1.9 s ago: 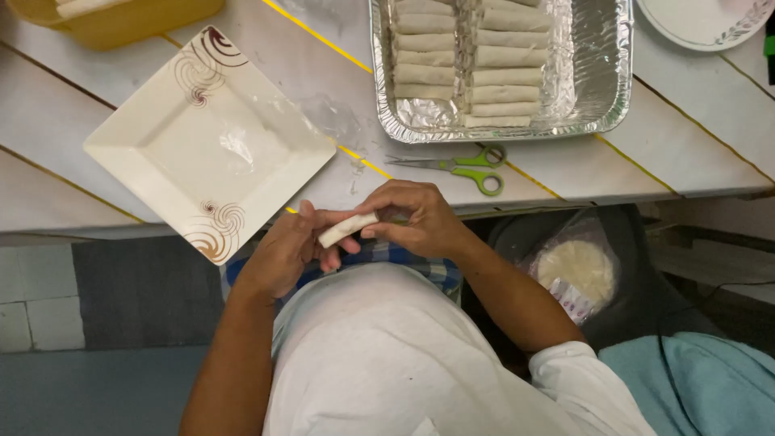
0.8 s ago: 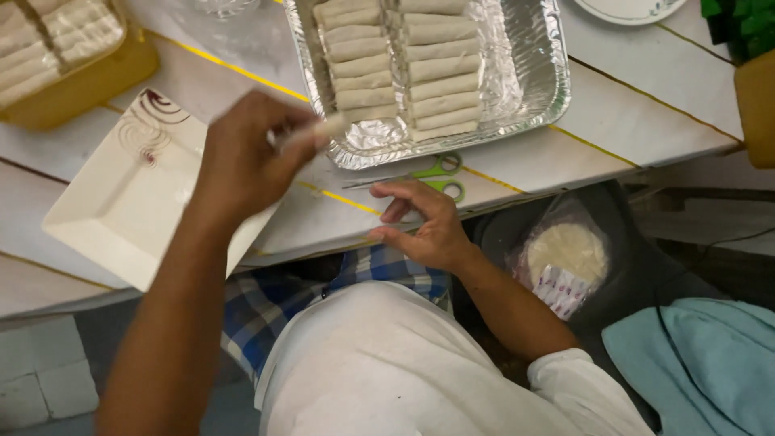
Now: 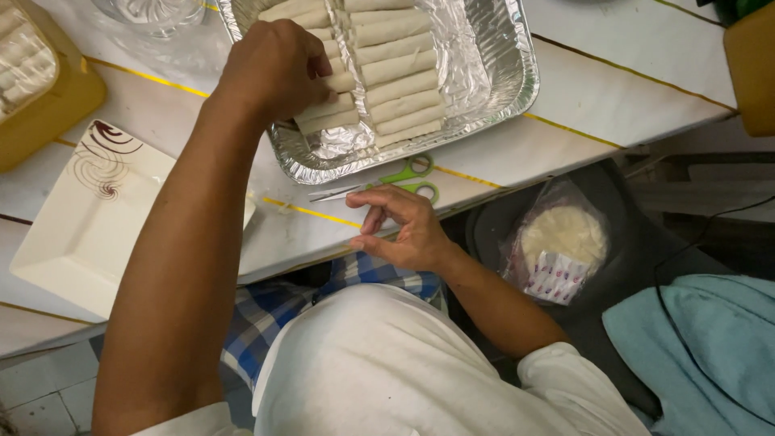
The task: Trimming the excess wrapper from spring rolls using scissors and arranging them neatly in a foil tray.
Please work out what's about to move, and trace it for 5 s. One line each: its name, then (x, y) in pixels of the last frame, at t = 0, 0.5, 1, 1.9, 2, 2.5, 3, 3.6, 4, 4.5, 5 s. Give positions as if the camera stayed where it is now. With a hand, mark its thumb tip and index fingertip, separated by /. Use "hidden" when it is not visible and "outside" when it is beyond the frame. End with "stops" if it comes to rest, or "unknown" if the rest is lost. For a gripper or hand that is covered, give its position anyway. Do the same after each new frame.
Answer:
green-handled scissors: (390, 183) (390, 183) (390, 183) (390, 183) (388, 184) (406, 185) (409, 196) (405, 229) (388, 258) (349, 268) (348, 273)
white spring roll: (334, 84) (332, 83) (332, 81) (299, 136) (283, 164) (237, 243) (220, 258) (219, 257) (232, 240) (243, 240) (258, 245)
left hand: (328, 101)/(321, 79) (325, 102)/(318, 81) (323, 105)/(316, 82) (307, 146)/(296, 131) (296, 169)/(279, 153) (253, 239)/(238, 221) (240, 254)/(222, 238) (237, 255)/(219, 242) (248, 236)/(231, 220) (261, 236)/(248, 222) (276, 242)/(262, 230)
right hand: (351, 242)/(352, 203) (350, 244)/(351, 204) (358, 246)/(357, 209) (423, 190)/(416, 170) (418, 193)/(413, 171) (417, 202)/(413, 186) (410, 222)/(402, 198) (399, 272)/(397, 239) (383, 303)/(379, 267) (334, 318)/(324, 285) (333, 325)/(322, 290)

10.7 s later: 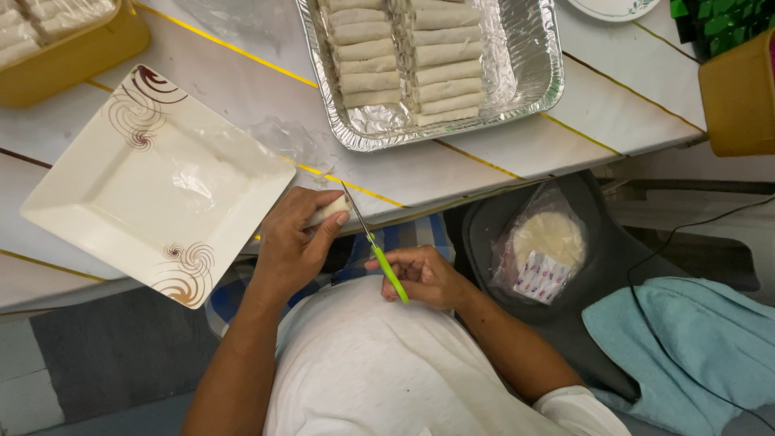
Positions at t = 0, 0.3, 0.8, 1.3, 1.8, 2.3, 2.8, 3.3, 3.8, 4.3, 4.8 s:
green-handled scissors: (379, 253) (378, 252) (402, 216) (428, 172) (424, 165) stops
white spring roll: (327, 211) (328, 211) (317, 214) (311, 213) (320, 217) (330, 224) (332, 224) (330, 229) (328, 231) (337, 240) (328, 243)
left hand: (346, 213)/(341, 194) (347, 214)/(342, 193) (334, 213)/(331, 196) (310, 212)/(325, 203) (320, 217)/(333, 204) (326, 223)/(344, 215) (329, 221)/(351, 216) (328, 222)/(346, 213) (324, 219)/(345, 216) (336, 235)/(352, 232) (344, 240)/(352, 238)
right hand: (387, 290)/(369, 267) (385, 289)/(368, 266) (417, 257)/(414, 217) (452, 189)/(441, 161) (415, 182)/(410, 174) (342, 230)/(337, 216) (343, 225)/(339, 217) (343, 230)/(342, 222) (345, 239)/(348, 215) (344, 249)/(341, 230) (347, 251)/(339, 233)

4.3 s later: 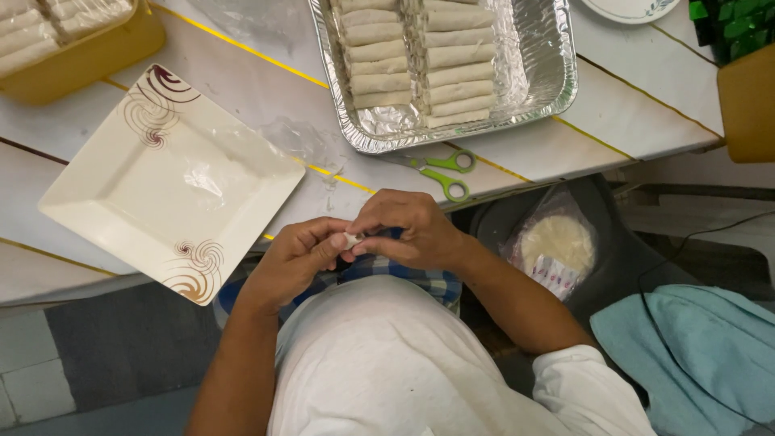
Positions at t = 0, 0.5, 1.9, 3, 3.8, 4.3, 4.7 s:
white spring roll: (345, 241) (337, 243) (339, 240) (348, 238) (341, 256) (333, 230) (329, 214)
left hand: (345, 236)/(360, 233) (352, 241)/(360, 238) (349, 239)/(357, 242) (347, 237)/(360, 250) (348, 234)/(356, 266) (328, 213)/(351, 219) (316, 200)/(340, 203)
right hand: (352, 250)/(350, 231) (355, 252)/(348, 234) (359, 251)/(350, 221) (357, 243)/(358, 234) (357, 256)/(349, 233) (368, 240)/(363, 190) (371, 245)/(375, 207)

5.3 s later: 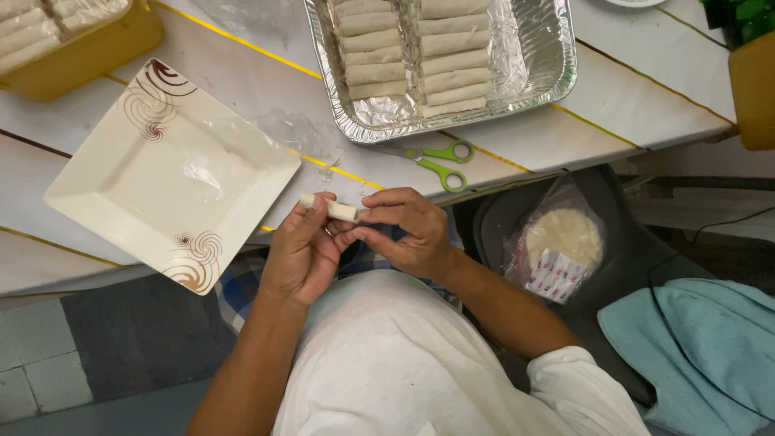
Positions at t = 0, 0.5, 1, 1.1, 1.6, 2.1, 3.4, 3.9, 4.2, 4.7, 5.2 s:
white spring roll: (329, 208) (330, 210) (330, 222) (330, 223) (329, 225) (333, 224) (338, 233) (337, 229) (355, 231) (364, 185) (396, 47)
left hand: (319, 202)/(335, 198) (327, 209)/(326, 200) (348, 228)/(333, 213) (353, 230)/(337, 210) (348, 226)/(340, 213) (343, 221)/(342, 213) (355, 231)/(355, 222) (343, 226)/(349, 220) (354, 227)/(363, 227) (365, 194)/(364, 172) (402, 61)/(393, 49)
right hand: (357, 231)/(360, 215) (359, 219)/(360, 203) (356, 216)/(360, 205) (356, 217)/(357, 207) (357, 218)/(356, 211) (354, 225)/(358, 209) (359, 231)/(360, 224) (359, 241)/(365, 212) (360, 239)/(356, 213) (406, 219)/(412, 177) (460, 166)/(471, 141)

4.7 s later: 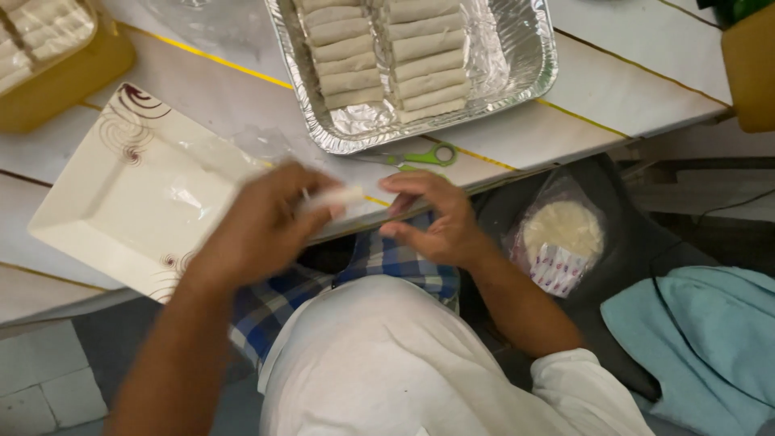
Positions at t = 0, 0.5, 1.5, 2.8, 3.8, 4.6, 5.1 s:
white spring roll: (335, 200) (366, 54) (362, 59) (359, 60) (291, 56) (337, 27) (352, 29)
left hand: (336, 209)/(336, 186) (372, 68)/(363, 56) (348, 73)/(346, 60) (347, 81)/(343, 58) (292, 60)/(292, 57) (323, 31)/(312, 34) (342, 45)/(343, 10)
right hand: (381, 231)/(385, 188) (437, 173)/(446, 146) stops

